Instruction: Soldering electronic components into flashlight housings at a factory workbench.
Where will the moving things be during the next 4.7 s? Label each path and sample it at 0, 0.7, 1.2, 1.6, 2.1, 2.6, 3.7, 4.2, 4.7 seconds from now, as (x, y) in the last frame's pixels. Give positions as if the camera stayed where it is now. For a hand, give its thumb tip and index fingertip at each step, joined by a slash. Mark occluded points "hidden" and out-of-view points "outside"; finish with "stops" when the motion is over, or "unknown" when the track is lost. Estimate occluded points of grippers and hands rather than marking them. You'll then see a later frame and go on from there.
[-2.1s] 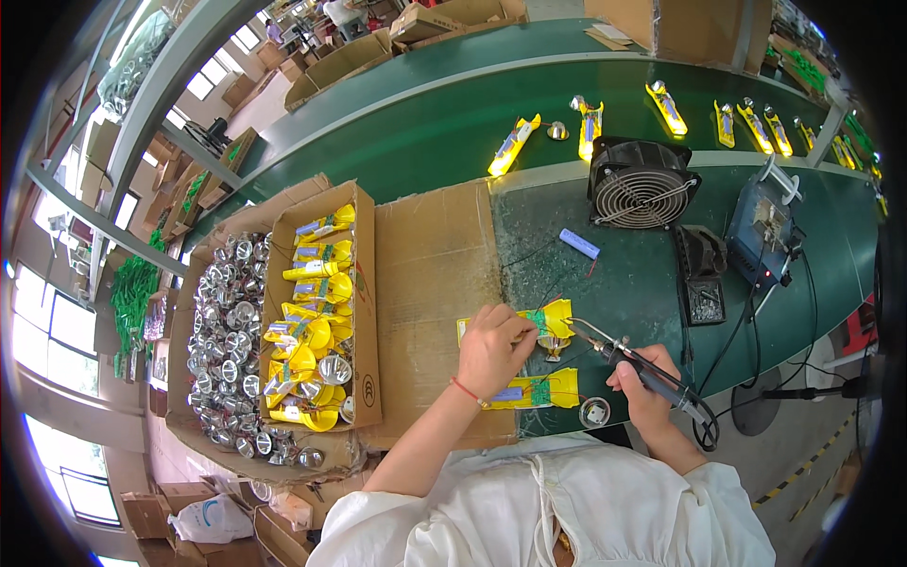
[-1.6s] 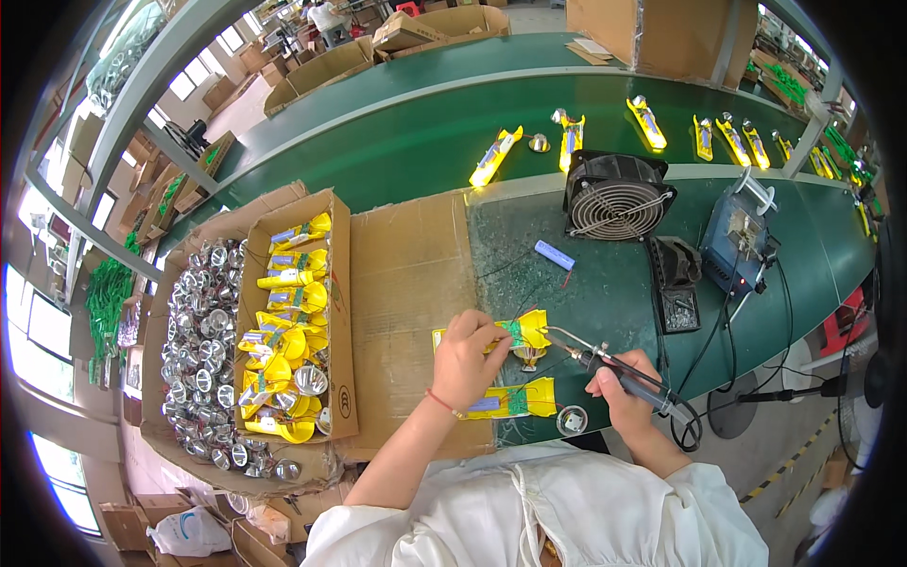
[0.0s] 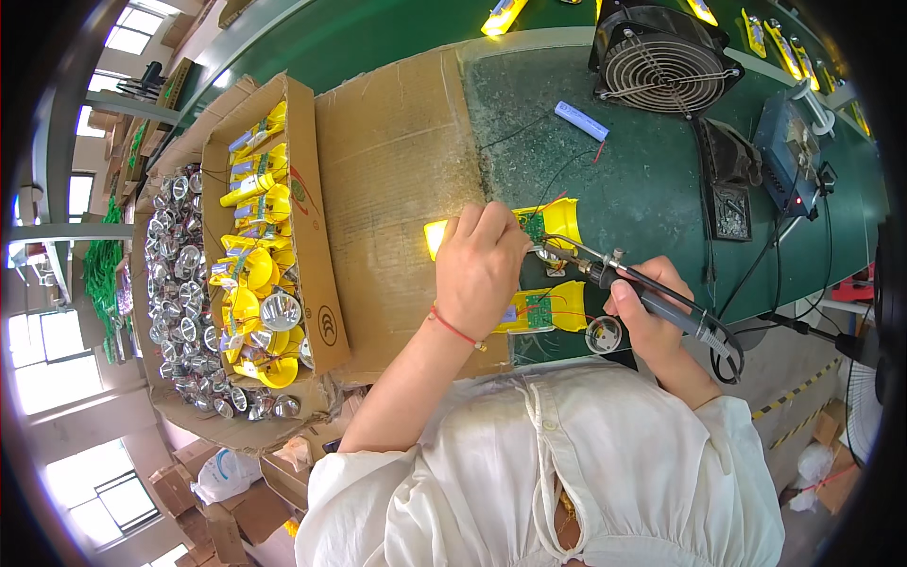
soldering iron with solder feeder: (649, 296) (661, 299) (686, 262) (688, 273) (688, 279) (687, 307) (647, 327) (639, 327) (639, 323)
yellow flashlight housing with reflector: (519, 228) (524, 228) (437, 98) (385, 39) stops
yellow flashlight housing with reflector: (530, 309) (530, 309) (530, 309) (530, 309) (518, 312) (507, 263) (499, 256) stops
left hand: (523, 243)/(522, 238) (519, 247)/(520, 239) (418, 147)/(400, 120) (393, 71)/(364, 47) (488, 329)/(510, 283) (517, 272)/(522, 257) (506, 261)/(503, 255) (508, 268)/(504, 264) (507, 266)/(502, 265)
right hand: (616, 281)/(624, 276) (637, 281)/(643, 275) (670, 247)/(676, 246) (661, 250)/(668, 251) (666, 258)/(672, 257) (663, 284)/(669, 280) (621, 323)/(633, 304) (605, 318)/(615, 308) (605, 312)/(615, 305)

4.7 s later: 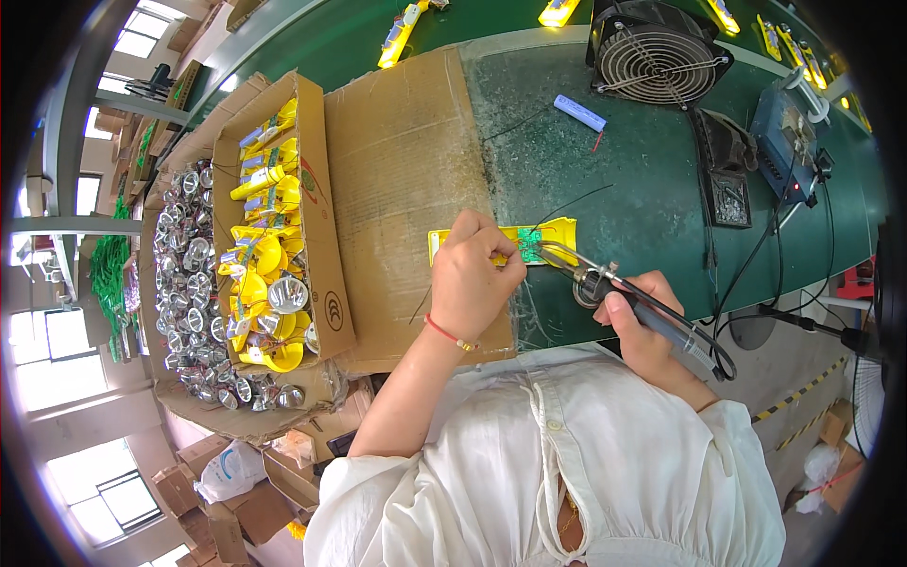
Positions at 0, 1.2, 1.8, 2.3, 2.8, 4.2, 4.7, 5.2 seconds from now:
soldering iron with solder feeder: (642, 308) (697, 313) (655, 321) (652, 312) (650, 304) (648, 301) (663, 292) (687, 266)
left hand: (512, 253)/(507, 252) (508, 303)/(503, 291) (458, 264)/(457, 242) (506, 257)/(506, 244) (511, 262)/(508, 254) (514, 260)/(509, 254) (512, 258)/(510, 251) (468, 253)/(469, 213)
right hand: (608, 297)/(618, 291) (688, 320)/(699, 306) (632, 320)/(642, 305) (623, 309)/(632, 294) (623, 297)/(632, 291) (620, 290)/(627, 286) (644, 279)/(647, 273) (673, 249)/(675, 249)

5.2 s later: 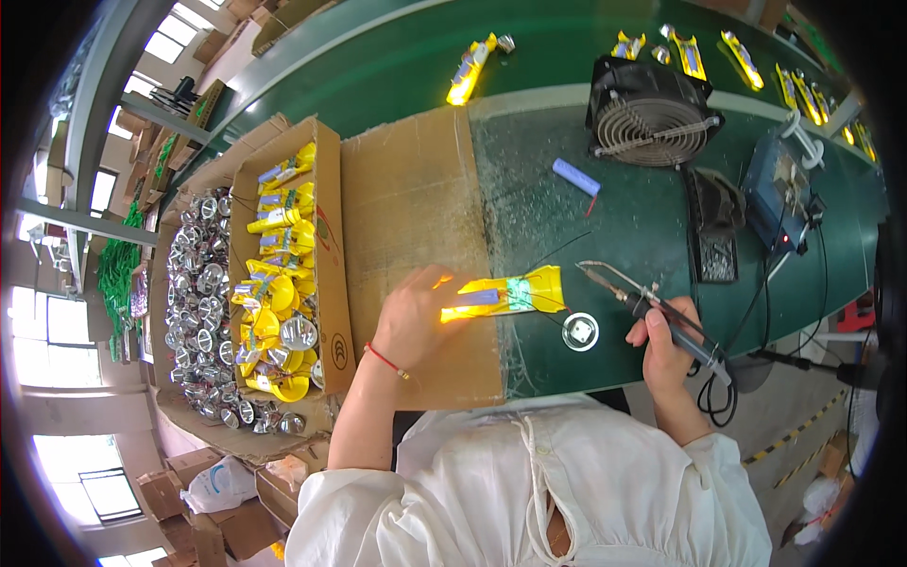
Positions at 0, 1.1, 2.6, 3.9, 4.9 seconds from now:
soldering iron with solder feeder: (666, 323) (665, 299) (685, 314) (619, 321) (643, 329)
yellow flashlight housing with reflector: (496, 296) (408, 96) stops
left hand: (461, 308)/(464, 271) (267, 326)/(267, 295) (482, 289)/(490, 246) (506, 275)/(502, 271) (499, 362)/(496, 321)
right hand: (653, 308)/(656, 307) (655, 285)/(654, 288) (674, 299)/(677, 297) (592, 309)/(601, 304) (629, 319)/(636, 311)

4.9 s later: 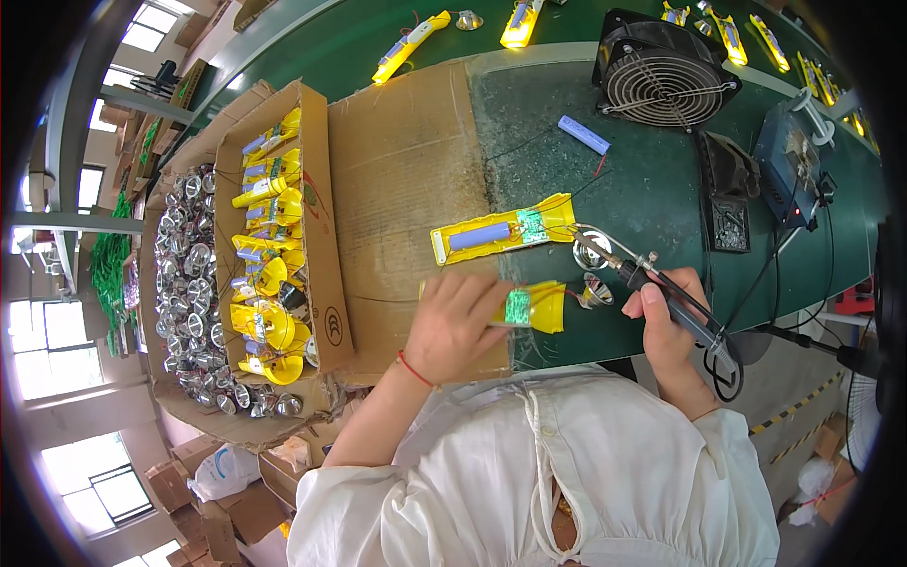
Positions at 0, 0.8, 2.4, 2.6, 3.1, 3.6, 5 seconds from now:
soldering iron with solder feeder: (660, 295) (658, 298) (654, 293) (647, 293) (647, 293) (641, 288) (684, 268)
yellow flashlight housing with reflector: (503, 231) (503, 231) (503, 231) (503, 231) (512, 226) (513, 228) (444, 143)
yellow flashlight housing with reflector: (500, 305) (488, 332) stops
left hand: (509, 328)/(506, 284) (437, 254)/(430, 255) (425, 253)/(412, 261) (392, 282)/(386, 266) (519, 238)/(515, 231) (525, 244)/(523, 245) (419, 189)/(407, 159)
right hand: (647, 283)/(653, 276) (641, 289)/(649, 279) (635, 286)/(642, 278) (635, 283)/(641, 278) (627, 283)/(633, 276) (619, 279)/(626, 274) (670, 255)/(674, 254)

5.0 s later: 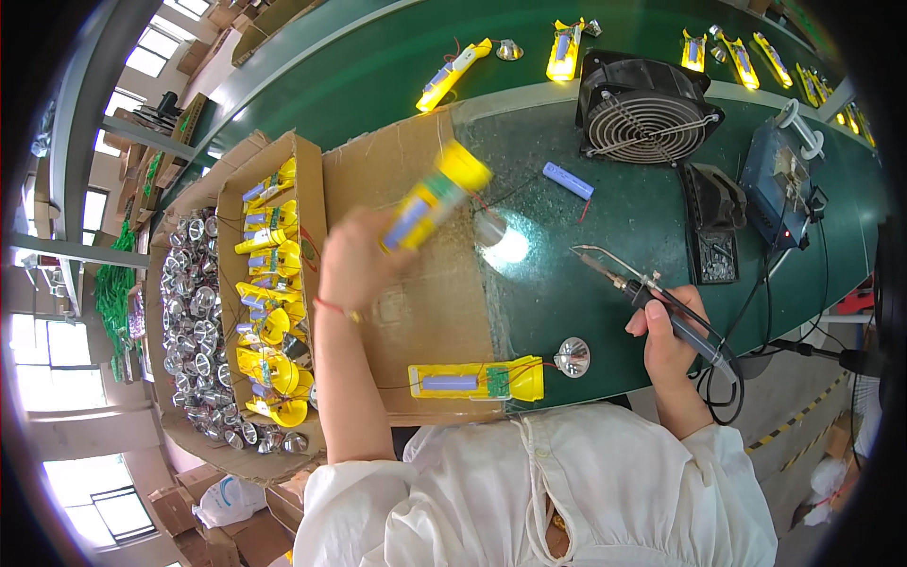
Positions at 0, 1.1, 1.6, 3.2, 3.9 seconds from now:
soldering iron with solder feeder: (666, 310) (659, 352) (609, 381) (616, 372) (602, 374)
yellow flashlight housing with reflector: (428, 203) (385, 154) stops
yellow flashlight housing with reflector: (476, 380) (482, 339) stops
left hand: (408, 248)/(395, 218) (479, 352)/(481, 310) (486, 343)/(489, 336) (483, 335)/(480, 332) (479, 336)/(479, 332)
right hand: (652, 300)/(656, 297) (647, 344)/(653, 335) (583, 378)/(594, 365) (599, 367)/(606, 359) (578, 367)/(586, 360)

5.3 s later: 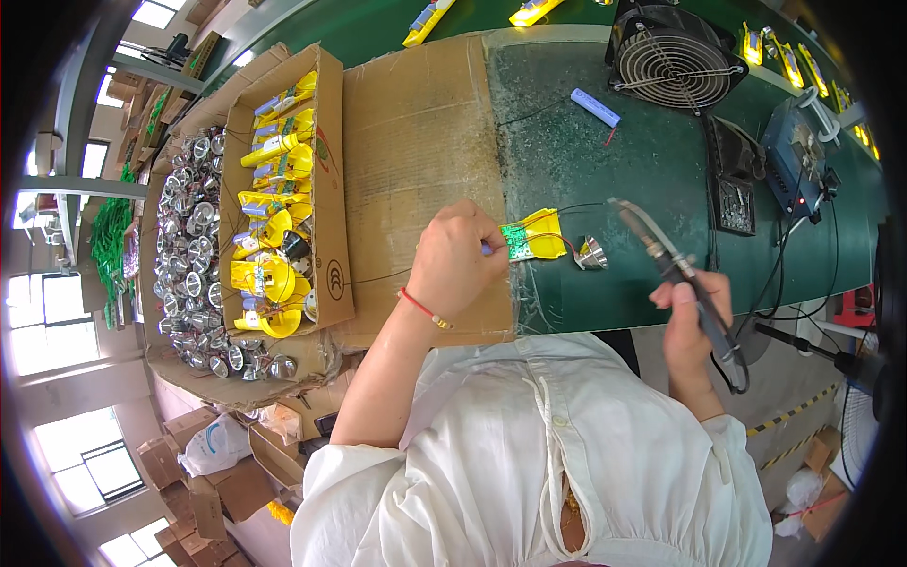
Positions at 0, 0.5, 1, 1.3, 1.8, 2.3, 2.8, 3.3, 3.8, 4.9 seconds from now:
soldering iron with solder feeder: (686, 283) (650, 301) (636, 302) (636, 298) (629, 296) (643, 290) (677, 261) (675, 247) (676, 235) (688, 253)
yellow flashlight housing with reflector: (497, 242) (496, 244) (496, 244) (496, 242) (495, 244) (493, 240) (491, 236) (399, 24) (368, 36) (368, 36)
yellow flashlight housing with reflector: hidden hidden hidden hidden hidden hidden hidden (262, 281) (262, 281) (237, 259)
left hand: (494, 246)/(493, 240) (489, 258)/(482, 255) (470, 267)/(477, 251) (499, 259)/(499, 251) (503, 265)/(501, 259) unknown
right hand: (681, 282)/(684, 272) (633, 296)/(640, 287) (611, 300)/(621, 286) (612, 291)/(620, 283) (605, 289)/(614, 284) (621, 284)/(628, 277) (657, 248)/(663, 246) (658, 238)/(663, 238) (666, 226)/(666, 227) (678, 242)/(677, 240)

